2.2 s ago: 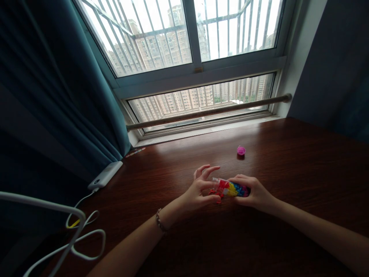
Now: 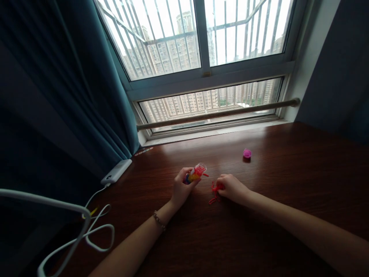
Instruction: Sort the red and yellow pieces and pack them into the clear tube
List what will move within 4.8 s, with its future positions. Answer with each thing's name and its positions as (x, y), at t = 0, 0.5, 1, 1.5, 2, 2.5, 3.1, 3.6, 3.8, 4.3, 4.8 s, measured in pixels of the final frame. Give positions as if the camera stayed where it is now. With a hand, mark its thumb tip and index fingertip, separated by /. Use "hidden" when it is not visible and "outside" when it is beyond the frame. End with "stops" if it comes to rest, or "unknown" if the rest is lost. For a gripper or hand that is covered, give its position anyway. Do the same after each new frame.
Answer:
clear tube of colorful pieces: (195, 174) (199, 178) (202, 181) (203, 180) (199, 178) (202, 182) (188, 172) (189, 173) (190, 173) (192, 173) (196, 175)
left hand: (199, 179)/(195, 170) (202, 183)/(200, 173) (204, 186)/(203, 175) (206, 186)/(204, 175) (203, 183)/(201, 173) (206, 189)/(205, 178) (187, 173)/(189, 170) (189, 174)/(191, 171) (191, 174)/(191, 171) (194, 175)/(192, 169) (199, 179)/(194, 171)
right hand: (218, 190)/(218, 191) (218, 180)/(217, 182) (217, 178)/(213, 177) (219, 177)/(217, 177) (220, 177)/(214, 167) (212, 187)/(206, 175) (216, 175)/(209, 169) unknown

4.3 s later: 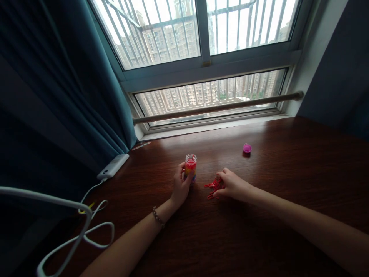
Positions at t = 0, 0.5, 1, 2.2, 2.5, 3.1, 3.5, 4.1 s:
clear tube of colorful pieces: (190, 168) (194, 170) (201, 174) (202, 178) (201, 177) (197, 175) (205, 180) (242, 162)
bunch of small red pieces: (213, 187) (212, 188) (217, 168) (211, 175) (206, 192) stops
left hand: (193, 171)/(190, 165) (198, 175)/(193, 166) (204, 179)/(200, 168) (208, 185)/(204, 173) (206, 183)/(203, 171) (202, 178)/(198, 169) (204, 187)/(204, 171) (208, 193)/(206, 193)
right hand: (214, 194)/(217, 182) (214, 190)/(213, 194) (216, 167)/(216, 166) (214, 172)/(213, 173) (212, 178)/(206, 176) (212, 179)/(205, 171) (208, 189)/(205, 169) (244, 170)/(244, 157)

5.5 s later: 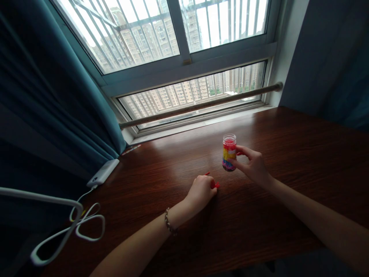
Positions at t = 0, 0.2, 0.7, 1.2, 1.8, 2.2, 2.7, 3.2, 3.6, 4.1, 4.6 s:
clear tube of colorful pieces: (229, 153) (229, 153) (229, 154) (229, 154) (224, 162) (218, 173) (219, 171) (221, 165) (220, 167) (219, 175) (216, 170)
bunch of small red pieces: (216, 185) (213, 186) (205, 177) (205, 176) (198, 168) (197, 172) (199, 167) (208, 162) (207, 164) (207, 175) (206, 167)
left hand: (215, 188)/(214, 191) (211, 185)/(210, 189) (206, 178)/(206, 174) (205, 177)/(203, 179) (199, 170)/(199, 171) (202, 173)/(202, 175) (205, 172)/(203, 167) (196, 178)/(193, 178) (199, 168)/(199, 170) (207, 174)/(205, 175) (199, 165)/(199, 163)
right hand: (230, 160)/(231, 149) (230, 160)/(231, 149) (229, 160)/(231, 149) (229, 160)/(231, 149) (226, 168)/(222, 156) (223, 178)/(215, 167) (223, 177)/(216, 165) (223, 172)/(219, 160) (222, 174)/(218, 162) (221, 182)/(214, 170) (219, 179)/(214, 166)

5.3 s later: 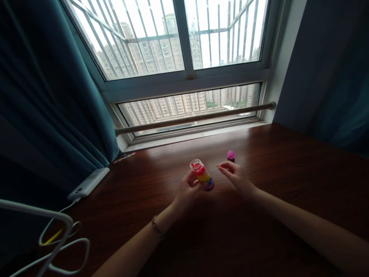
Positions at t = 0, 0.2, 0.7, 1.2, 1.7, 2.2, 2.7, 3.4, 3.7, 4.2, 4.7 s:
clear tube of colorful pieces: (202, 175) (188, 167) (191, 169) (193, 172) (195, 174) stops
pink lid: (231, 155) (231, 155) (221, 158) (215, 164) (210, 166) (209, 167) (212, 170) (210, 167) (210, 168) stops
bunch of small red pieces: (197, 167) (187, 160) hidden hidden hidden hidden hidden hidden hidden hidden hidden
left hand: (206, 183)/(203, 173) (192, 173)/(188, 164) (192, 175)/(188, 167) (193, 179)/(194, 168) (194, 180)/(195, 169) stops
right hand: (220, 168)/(219, 168) (223, 157)/(228, 146) (219, 163)/(221, 155) (214, 169)/(213, 158) (213, 171)/(208, 161) (212, 171)/(208, 162) (210, 173)/(212, 169) (214, 171)/(213, 157) stops

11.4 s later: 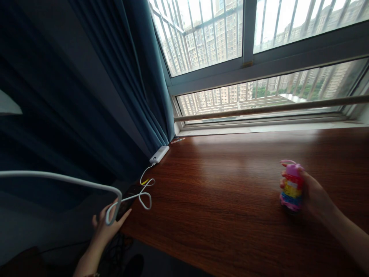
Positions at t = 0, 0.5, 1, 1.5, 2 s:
clear tube of colorful pieces: (292, 190) (292, 190) (292, 190) (255, 174) (249, 162)
pink lid: (295, 170) (294, 170) (294, 170) (260, 154) (258, 152)
right hand: (297, 171)/(284, 165) (298, 169)/(287, 163) (297, 169)/(286, 163) (259, 153)/(253, 152) (258, 155)/(263, 150)

